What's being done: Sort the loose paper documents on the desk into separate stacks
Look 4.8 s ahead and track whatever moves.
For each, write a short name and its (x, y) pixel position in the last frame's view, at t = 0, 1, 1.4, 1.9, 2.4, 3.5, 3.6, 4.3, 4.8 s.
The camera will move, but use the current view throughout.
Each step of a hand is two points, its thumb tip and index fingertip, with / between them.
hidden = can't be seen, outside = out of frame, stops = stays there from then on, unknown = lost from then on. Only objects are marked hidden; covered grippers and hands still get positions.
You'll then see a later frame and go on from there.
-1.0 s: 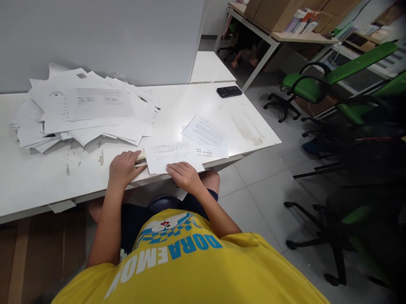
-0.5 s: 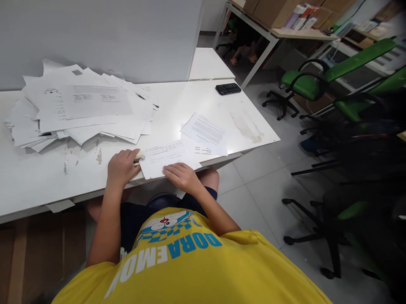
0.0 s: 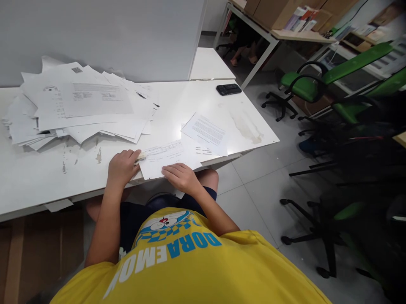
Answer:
white form with handwriting: (167, 158) (107, 101) (94, 102) (88, 99) stops
white sheet with printed paragraphs: (206, 133) (206, 133) (206, 133) (206, 132) (200, 128) (202, 125) (203, 124) (187, 122) (159, 144)
small cream and metal stapler: (138, 159) (121, 148) (112, 148) (124, 151) (124, 152) (124, 151) (125, 152) (128, 155) (130, 157)
left hand: (138, 161)/(139, 153) (129, 150)/(107, 139) (121, 147)/(92, 139) (135, 148)/(107, 132) (135, 149)/(113, 135) (130, 151)/(120, 140) unknown
right hand: (166, 176)/(160, 175) (138, 119)/(137, 117) (110, 125)/(107, 114) (198, 141)/(209, 128) (189, 138)/(203, 125) (188, 136)/(197, 124) (191, 134)/(195, 125) (178, 138)/(171, 129) (150, 163)/(140, 157)

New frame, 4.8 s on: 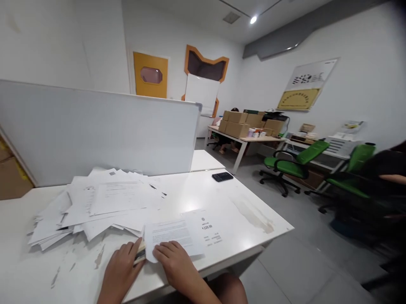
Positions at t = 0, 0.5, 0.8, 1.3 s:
left hand: (137, 255)/(140, 240) (138, 258)/(143, 241) (146, 255)/(145, 238) (144, 255)/(147, 237)
right hand: (161, 263)/(151, 254) (164, 259)/(154, 250) (168, 259)/(157, 253) (168, 265)/(156, 260)

